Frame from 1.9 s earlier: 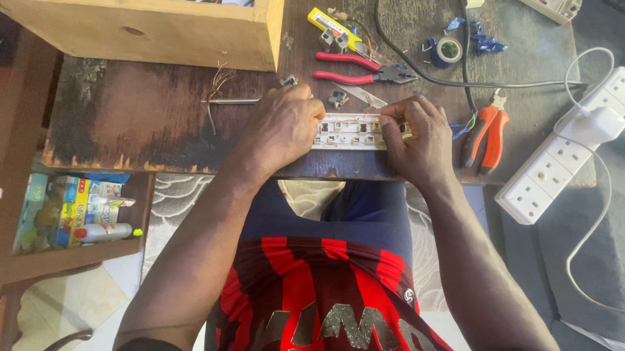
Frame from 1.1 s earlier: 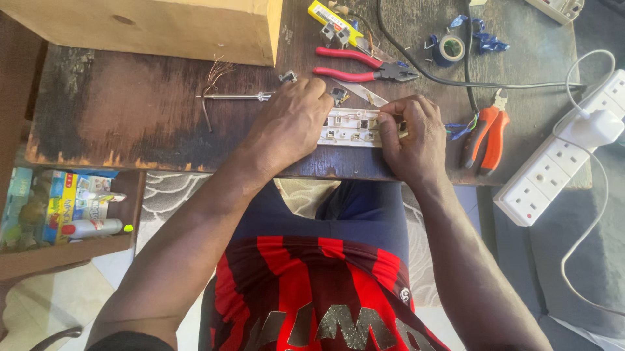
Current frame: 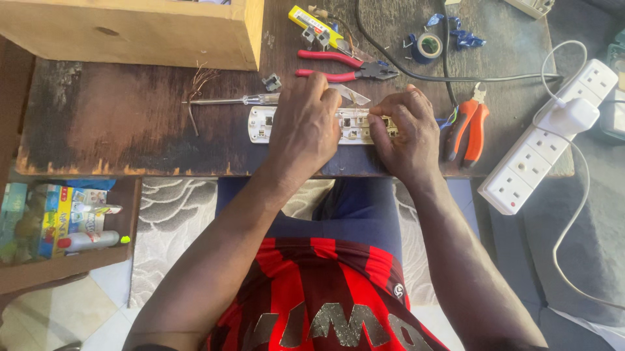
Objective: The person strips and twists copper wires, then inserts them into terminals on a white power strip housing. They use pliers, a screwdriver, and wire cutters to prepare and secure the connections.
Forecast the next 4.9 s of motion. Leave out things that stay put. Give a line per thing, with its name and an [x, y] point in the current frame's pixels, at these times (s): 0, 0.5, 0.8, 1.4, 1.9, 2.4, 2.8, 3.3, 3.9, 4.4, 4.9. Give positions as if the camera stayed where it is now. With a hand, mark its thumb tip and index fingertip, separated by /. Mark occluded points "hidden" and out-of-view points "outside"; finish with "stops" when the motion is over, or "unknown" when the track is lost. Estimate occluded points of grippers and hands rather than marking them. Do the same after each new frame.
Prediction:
clear-handled screwdriver: [244, 99] [244, 99] [244, 99] [244, 99] [244, 99] [244, 99] [261, 104] [281, 46] [357, 37] [352, 47] [354, 49]
thin copper wire strand: [355, 113] [356, 113] [356, 113] [357, 113] [349, 113] [360, 112] [348, 109] [367, 108] [379, 104] [375, 107] [372, 108]
left hand: [335, 116]/[335, 105] [334, 113]/[331, 112] [336, 114]/[332, 113] [329, 115]/[328, 114] [315, 112]/[314, 115] [279, 83]/[281, 78] [244, 101]/[252, 98] [276, 58]/[283, 34] [359, 57]/[347, 7] [348, 66]/[328, 7] [351, 67]/[351, 15]
right hand: [373, 117]/[377, 113] [375, 117]/[379, 113] [374, 118]/[378, 114] [374, 118]/[379, 117] [377, 118]/[380, 115] [380, 113]/[385, 110] [369, 104]/[374, 102] [388, 98]/[394, 95] [397, 99]/[400, 98] [389, 103]/[396, 99] [385, 106]/[391, 100]

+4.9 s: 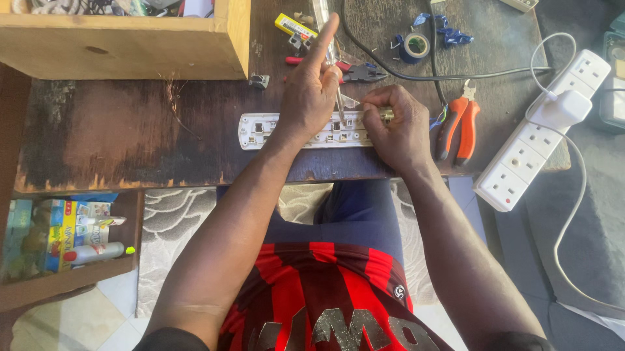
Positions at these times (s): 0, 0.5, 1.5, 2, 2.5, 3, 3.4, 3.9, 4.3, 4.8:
clear-handled screwdriver: [330, 54] [323, 56] [322, 56] [321, 58] [322, 60] [323, 60] [325, 60] [327, 65] [329, 54] [299, 44]
thin copper wire strand: [355, 110] [350, 113] [343, 118] [343, 119] [344, 116] [340, 100] [341, 96] [343, 97] [343, 105] [339, 109]
left hand: [332, 71]/[327, 21] [328, 68]/[331, 33] [327, 65]/[329, 32] [326, 66]/[327, 33] [328, 67]/[327, 31] [327, 69]/[332, 36] [329, 65]/[335, 37] [332, 74]/[335, 50] [332, 67]/[336, 48] [304, 58]/[309, 40]
right hand: [368, 107]/[374, 102] [364, 117]/[368, 111] [356, 127]/[357, 121] [358, 121]/[358, 117] [360, 120]/[360, 114] [354, 103]/[360, 97] [357, 99]/[358, 91] [358, 100]/[359, 94] [352, 106]/[353, 100] [351, 108]/[350, 102]

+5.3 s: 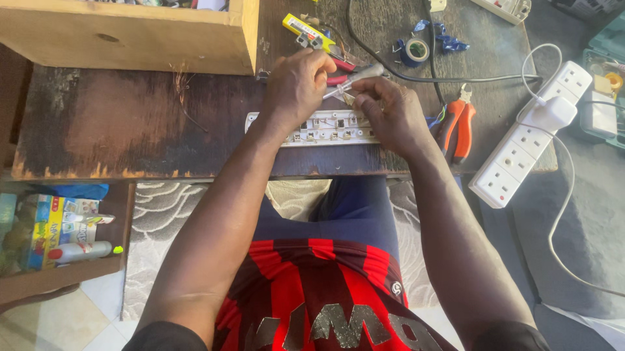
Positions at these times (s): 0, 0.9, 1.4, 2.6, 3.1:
clear-handled screwdriver: [344, 86] [350, 92] [353, 93] [362, 89] [365, 91]
left hand: [325, 73]/[330, 69] [331, 114]/[336, 115] [326, 110]/[328, 106] [350, 120]/[346, 111] [360, 119]/[352, 115]
right hand: [359, 101]/[359, 86] [360, 102]/[359, 76] [360, 104]/[358, 79] [366, 100]/[364, 76] [368, 104]/[367, 75]

